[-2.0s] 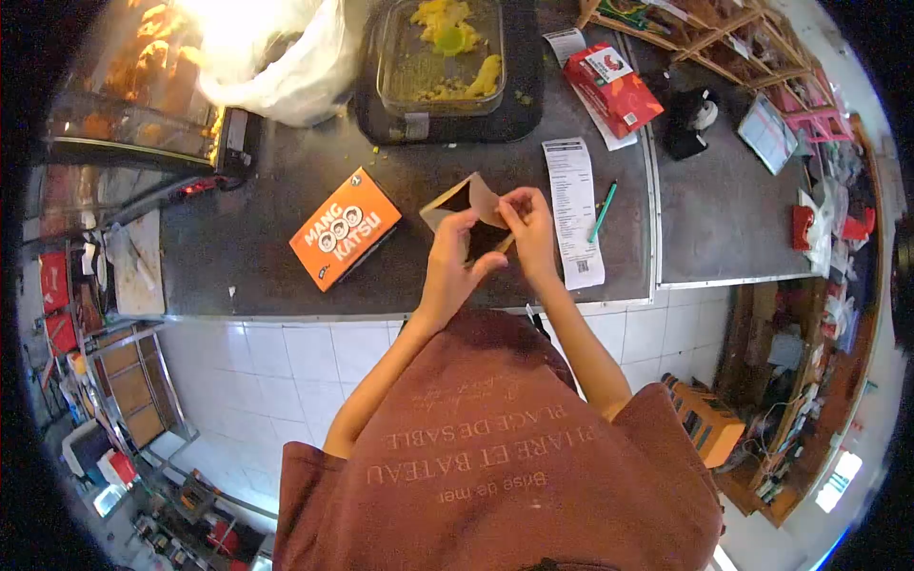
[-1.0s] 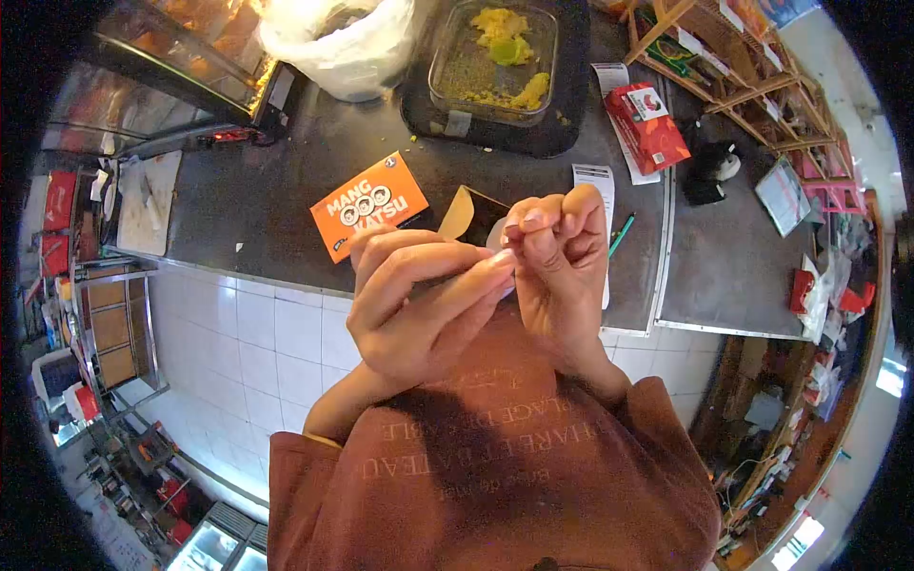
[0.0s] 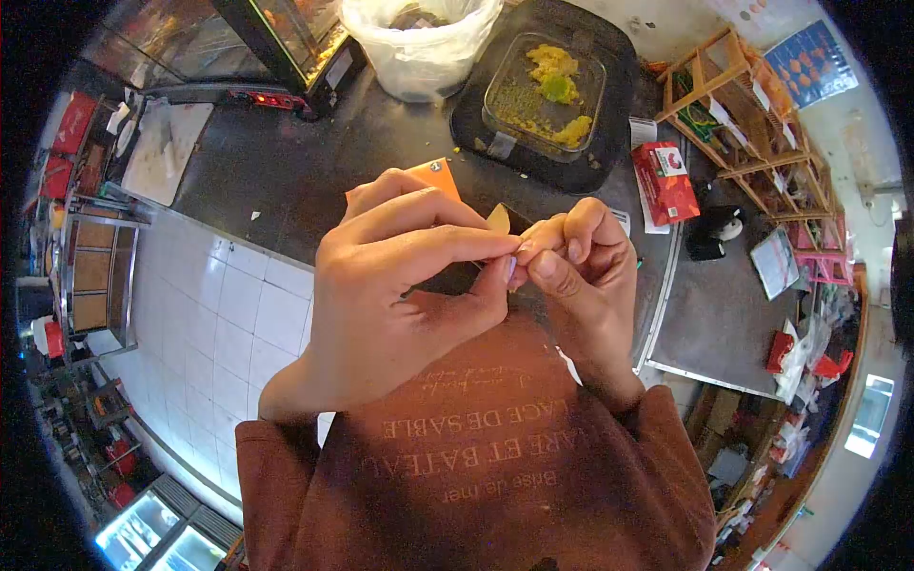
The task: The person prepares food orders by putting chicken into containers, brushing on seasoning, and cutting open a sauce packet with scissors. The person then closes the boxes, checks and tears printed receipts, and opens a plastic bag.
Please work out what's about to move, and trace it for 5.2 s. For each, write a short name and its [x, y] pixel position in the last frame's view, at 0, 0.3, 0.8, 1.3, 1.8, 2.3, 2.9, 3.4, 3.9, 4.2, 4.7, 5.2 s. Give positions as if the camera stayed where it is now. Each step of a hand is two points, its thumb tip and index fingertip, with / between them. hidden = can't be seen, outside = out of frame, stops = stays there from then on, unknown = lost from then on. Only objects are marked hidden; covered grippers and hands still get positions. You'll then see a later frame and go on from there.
left hand: [481, 260]/[504, 243] [486, 259]/[496, 241] [465, 270]/[451, 265] [434, 299]/[423, 295] [356, 252]/[356, 249] [406, 262]/[409, 250] [458, 335]/[462, 320] [454, 334]/[459, 316] [448, 312]/[450, 305] [455, 324]/[439, 311] [458, 313]/[442, 304] [448, 284]/[463, 268]
right hand: [538, 258]/[575, 252] [529, 256]/[565, 253] [497, 268]/[521, 260] [454, 293]/[466, 284] [428, 283]/[446, 271] [447, 298]/[469, 285] [497, 332]/[535, 312] [492, 334]/[532, 312] [482, 319]/[515, 304] [479, 317]/[502, 303] [470, 310]/[487, 306] [532, 313]/[558, 299]

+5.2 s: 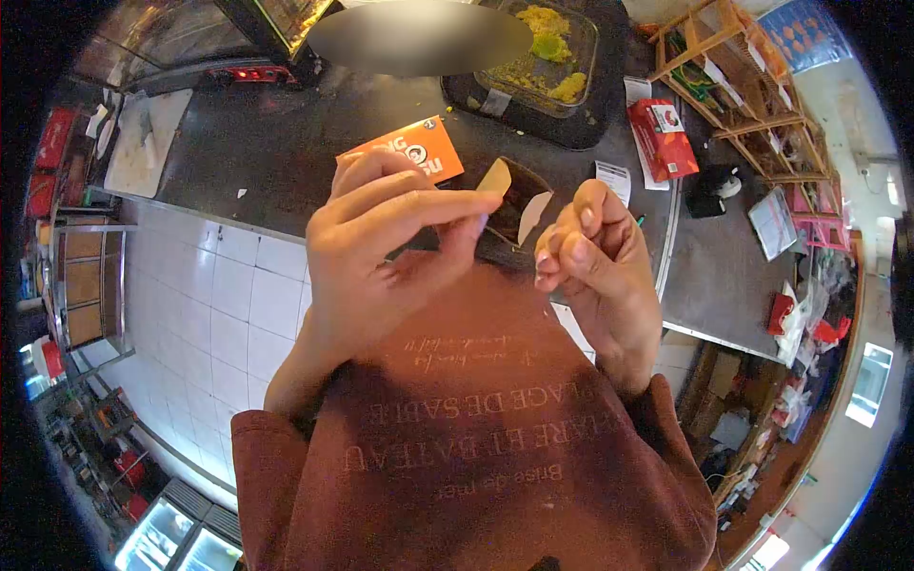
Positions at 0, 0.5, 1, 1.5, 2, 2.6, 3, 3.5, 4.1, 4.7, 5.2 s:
small brown cardboard food box: [514, 201] [514, 201] [511, 202] [517, 201] [517, 200] [512, 201] [512, 202] [507, 200] [510, 197] [345, 120] [396, 150]
long white printed receipt: [614, 183] [614, 183] [614, 183] [614, 183] [614, 183] [614, 183] [614, 183] [614, 183] [627, 227] [427, 125] [434, 186]
left hand: [466, 217]/[486, 193] [482, 253]/[460, 257] [456, 210]/[487, 189] [506, 191]/[519, 174] [515, 195]/[515, 187] [513, 201]/[512, 196] [517, 196]/[516, 192] [506, 199]/[512, 194] [505, 231]/[524, 158] [349, 169]/[302, 54] [370, 175]/[330, 172]
right hand: [569, 239]/[591, 228] [571, 271]/[595, 250] [527, 248]/[537, 218] [536, 213]/[532, 216] [524, 221]/[528, 219] [521, 206]/[528, 209] [525, 206]/[537, 199] [525, 208]/[530, 195] [592, 263]/[606, 243] [414, 167]/[420, 135] [531, 270]/[539, 257]

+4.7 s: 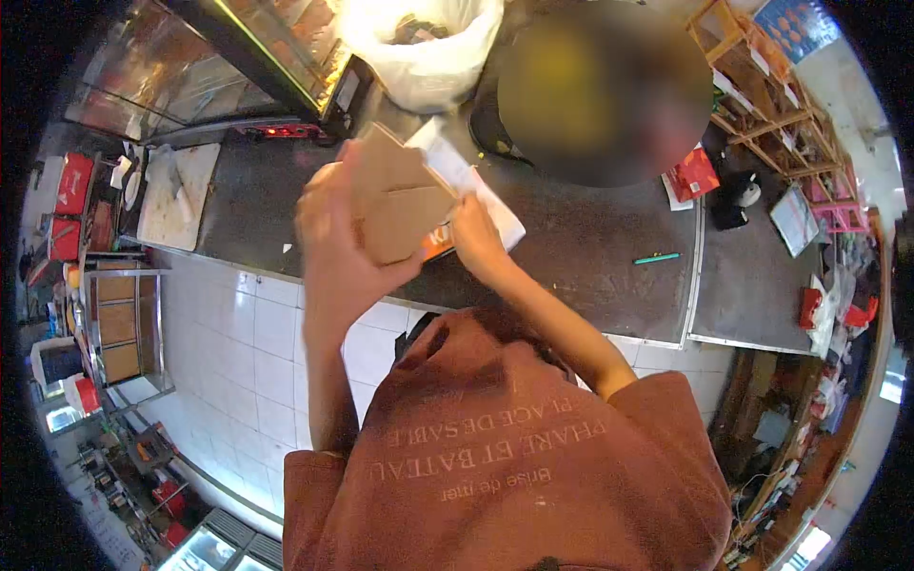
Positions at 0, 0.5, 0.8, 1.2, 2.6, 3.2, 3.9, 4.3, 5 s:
small brown cardboard food box: [397, 196] [439, 205] stops
long white printed receipt: [468, 186] [478, 236] stops
printed order receipt with QR code: hidden hidden hidden hidden hidden [774, 526] [770, 528] [781, 524] [792, 520]
left hand: [412, 248]/[355, 146] [417, 232]/[376, 228] [408, 230]/[358, 227] [696, 397]/[685, 400] [745, 399]/[738, 395] [787, 468]/[783, 466] [785, 501]/[783, 497] [789, 506]/[783, 505] [796, 513]/[794, 512]
right hand: [458, 222]/[459, 190] [573, 309]/[579, 295] [613, 363]/[624, 358] [692, 450]/[697, 445] [752, 479]/[751, 476] [763, 528]/[763, 527] [762, 528]/[761, 529] [773, 522]/[772, 521] [777, 522]/[776, 523]

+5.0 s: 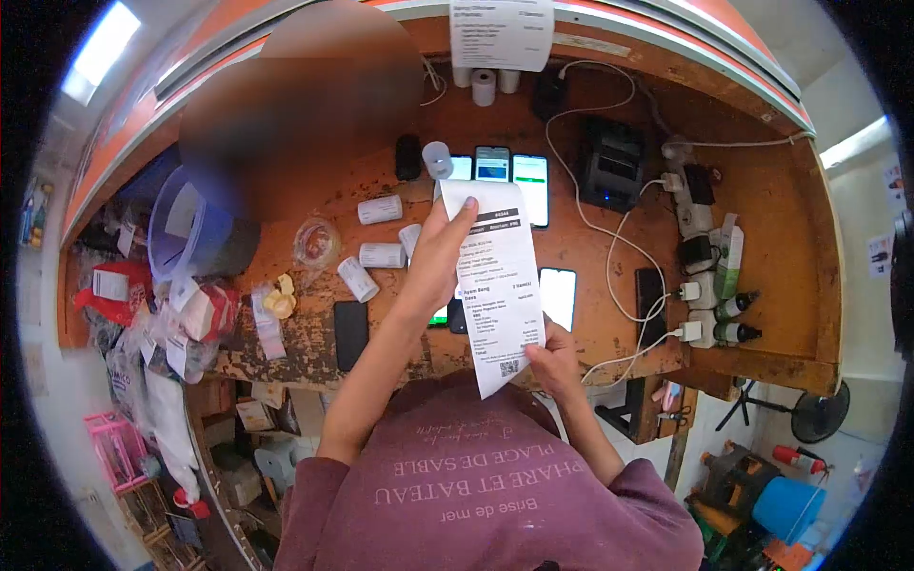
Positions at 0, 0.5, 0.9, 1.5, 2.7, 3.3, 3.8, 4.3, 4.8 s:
printed order receipt with QR code: [496, 283] [455, 325] [345, 384] [271, 555] outside hidden hidden hidden hidden
small curled receipt with QR code: [488, 230] [488, 230] [462, 313] hidden hidden hidden hidden hidden hidden
left hand: [473, 202]/[485, 195] [457, 302]/[462, 305] [330, 334]/[341, 342] [276, 549]/[273, 544] outside unknown
right hand: [524, 349]/[528, 346] [470, 285]/[458, 262] [399, 293]/[399, 283] [265, 548]/[263, 542] outside unknown

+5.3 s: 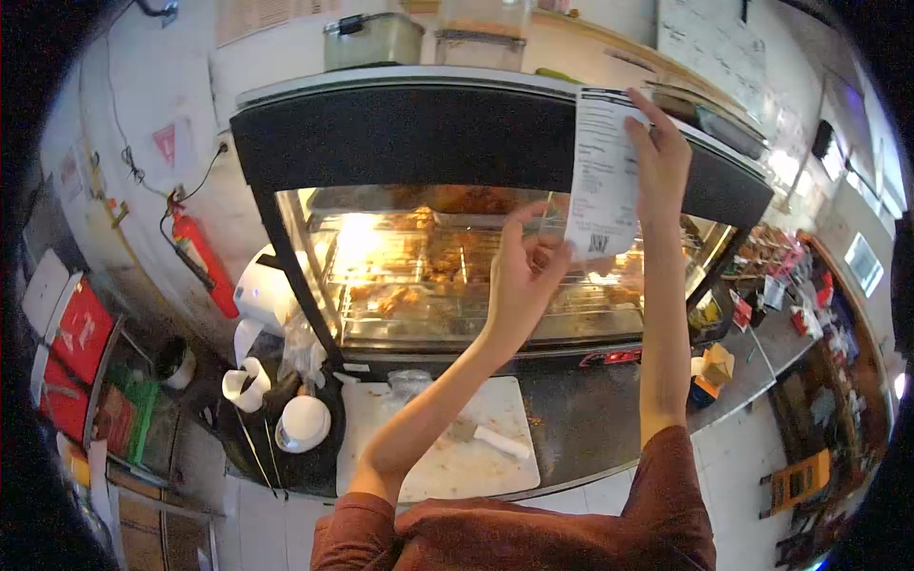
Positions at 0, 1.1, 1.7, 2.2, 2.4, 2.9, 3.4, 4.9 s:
printed order receipt with QR code: [606, 174] [606, 155] [606, 155] [606, 155] [606, 155] [606, 155] [606, 155] hidden
left hand: [570, 252]/[545, 209] [500, 313]/[499, 311] [550, 322]/[556, 300] [503, 425]/[498, 420] [495, 467]/[486, 464] [411, 367]/[404, 383] [432, 404]/[425, 408] [811, 433]/[806, 433]
right hand: [628, 122]/[627, 102] [631, 225]/[651, 210] [586, 313]/[604, 298] [513, 417]/[520, 405] [498, 457]/[503, 452] [484, 438]/[479, 440] [498, 416]/[492, 415] [809, 435]/[805, 437]

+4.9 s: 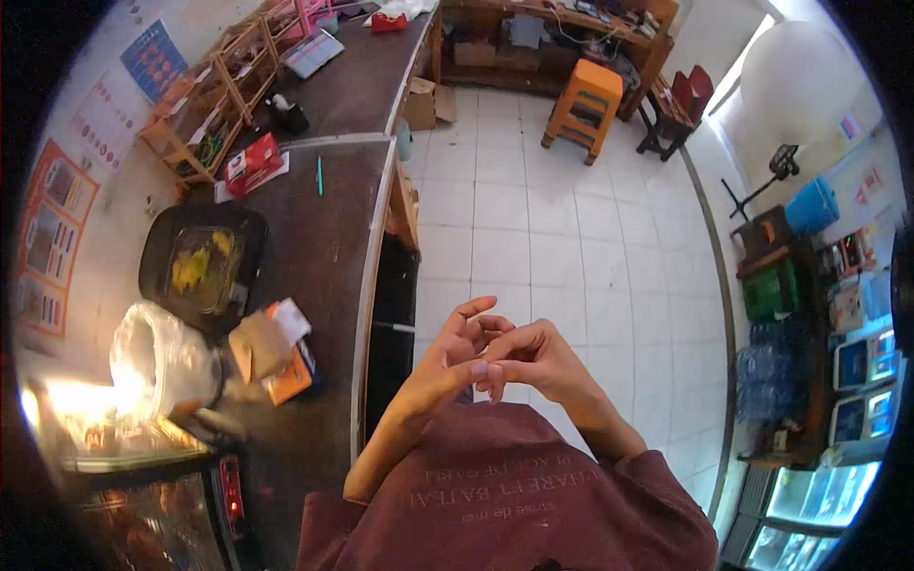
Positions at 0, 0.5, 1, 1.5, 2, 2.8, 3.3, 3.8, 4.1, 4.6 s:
left hand: [490, 366]/[491, 299] [494, 72]/[505, 91] [443, 12]/[447, 15] outside [460, 27]/[459, 33] outside outside outside [480, 33]/[478, 35] [486, 49]/[484, 53]
right hand: [488, 368]/[485, 377] [495, 88]/[494, 94] [453, 9]/[451, 11] [517, 56]/[517, 59] [505, 11]/[504, 19] outside outside outside outside [420, 10]/[417, 9]

